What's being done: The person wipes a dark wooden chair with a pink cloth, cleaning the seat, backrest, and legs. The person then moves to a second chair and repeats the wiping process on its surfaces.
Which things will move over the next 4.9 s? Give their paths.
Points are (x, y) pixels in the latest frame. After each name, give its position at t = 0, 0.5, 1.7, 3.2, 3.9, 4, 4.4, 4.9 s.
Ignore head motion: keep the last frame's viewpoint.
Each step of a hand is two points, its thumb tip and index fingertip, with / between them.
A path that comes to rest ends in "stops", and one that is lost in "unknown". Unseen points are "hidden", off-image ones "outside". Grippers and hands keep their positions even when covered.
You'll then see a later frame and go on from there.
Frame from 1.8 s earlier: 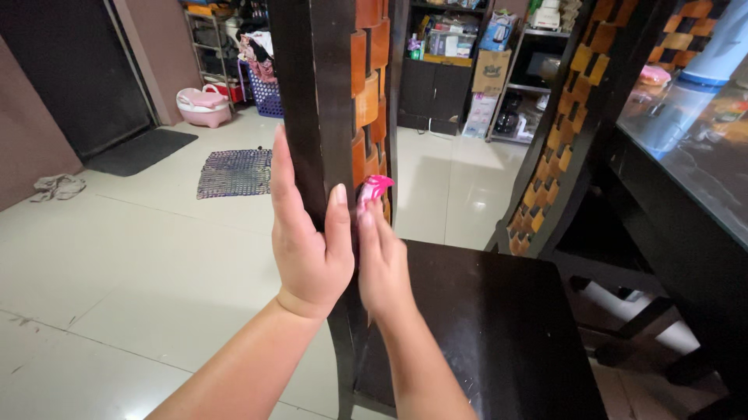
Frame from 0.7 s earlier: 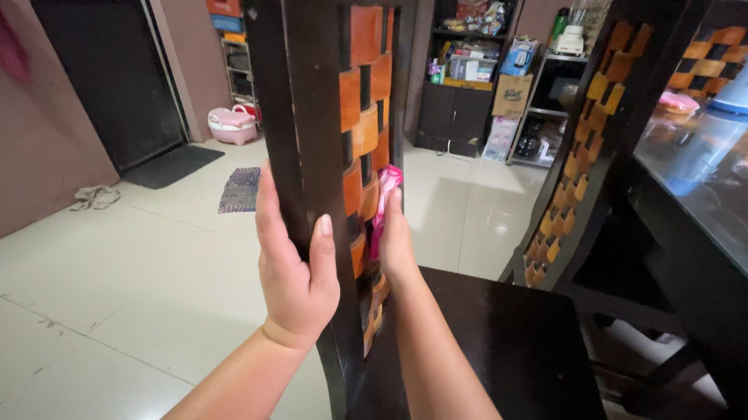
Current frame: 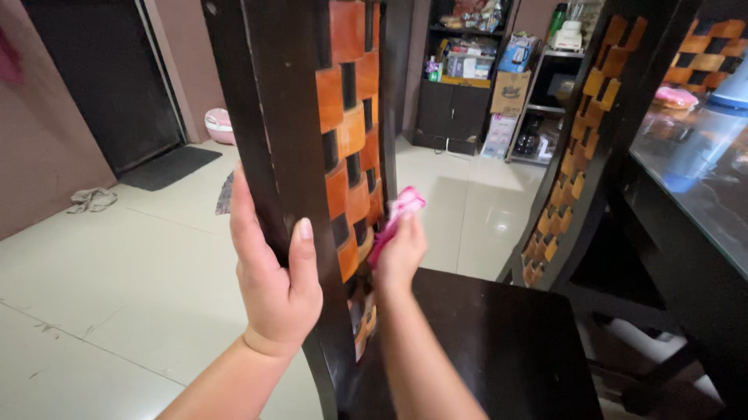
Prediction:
pink floral cloth: (397, 216) (403, 123) outside (284, 85) (315, 53) (347, 30) (332, 96) (335, 255)
left hand: (302, 224)/(238, 173) (308, 226)/(247, 173) (314, 246)/(247, 191) (301, 262)/(232, 200) (300, 264)/(232, 205) (304, 262)/(237, 205) (298, 262)/(242, 202) (282, 270)/(242, 200)
right hand: (401, 209)/(391, 205) (405, 127)/(397, 116) outside (279, 157)/(302, 78) outside outside (346, 167)/(343, 113) (345, 312)/(336, 240)

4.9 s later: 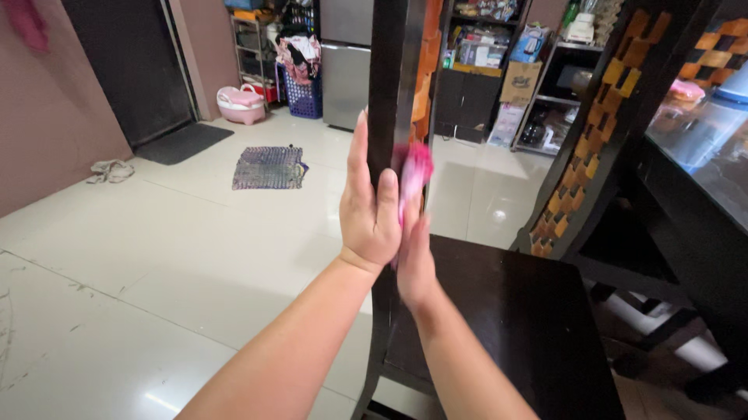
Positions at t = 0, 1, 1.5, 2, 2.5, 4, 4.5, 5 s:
pink floral cloth: (414, 175) (448, 256) (440, 325) (454, 321) (475, 327) (513, 375) (525, 367) (602, 323)
left hand: (389, 172)/(358, 119) (402, 221)/(371, 160) (395, 217)/(366, 161) (398, 207)/(366, 154) (397, 202)/(369, 152) (476, 368)/(485, 325) (514, 345)/(499, 300) (518, 356)/(499, 305)
right hand: (426, 214)/(406, 170) (470, 253)/(451, 238) (455, 315)/(460, 299) (479, 327)/(488, 307) (548, 343)/(540, 337) (503, 402)/(501, 366) (477, 370)/(475, 328) (584, 330)/(587, 309)

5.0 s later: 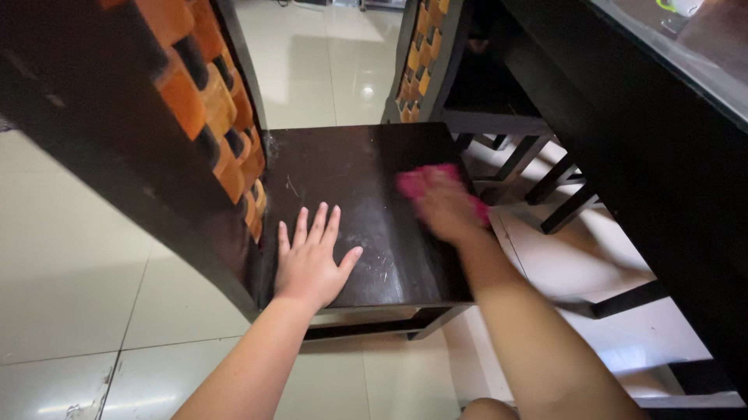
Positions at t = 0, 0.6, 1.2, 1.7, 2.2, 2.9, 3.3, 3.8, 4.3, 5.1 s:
pink floral cloth: (435, 187) (437, 156) (423, 139) (316, 147) (306, 245) (301, 141) (297, 133) (376, 184) (291, 280) outside
left hand: (357, 253)/(332, 210) (364, 251)/(336, 204) (362, 246)/(334, 199) (361, 237)/(317, 187) (367, 288)/(352, 227) (322, 249)/(300, 207) (326, 242)/(296, 200) (331, 252)/(306, 203) unknown
right hand: (419, 200)/(420, 179) (413, 162)/(416, 139) (400, 142)/(407, 120) (295, 163)/(290, 138) (334, 236)/(300, 226) (281, 152)/(276, 132) (282, 142)/(276, 119) (367, 196)/(365, 164) (304, 237)/(284, 255) unknown

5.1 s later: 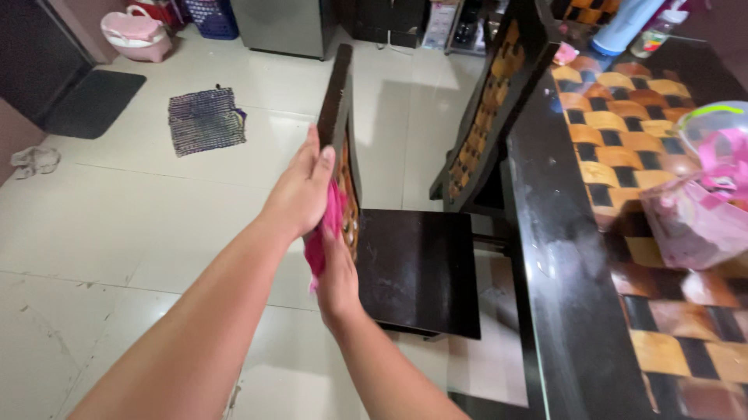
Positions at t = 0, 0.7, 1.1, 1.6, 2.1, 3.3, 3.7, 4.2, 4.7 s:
pink floral cloth: (326, 228) (343, 104) (342, 98) (346, 155) (357, 183) (326, 90) (302, 144) (227, 118) (290, 139)
left hand: (330, 150)/(309, 124) (349, 136)/(321, 106) (338, 103)/(319, 59) (347, 92)/(348, 68) (347, 99)/(341, 90) (312, 13)/(312, 10) (231, 139)/(267, 138) (166, 125)/(206, 104) (288, 136)/(301, 129)
right hand: (333, 237)/(318, 224) (345, 112)/(327, 117) (343, 109)/(325, 112) (344, 156)/(331, 158) (346, 175)/(327, 186) (326, 124)/(310, 105) (317, 141)/(302, 133) (243, 88)/(223, 88) (295, 113)/(319, 85)

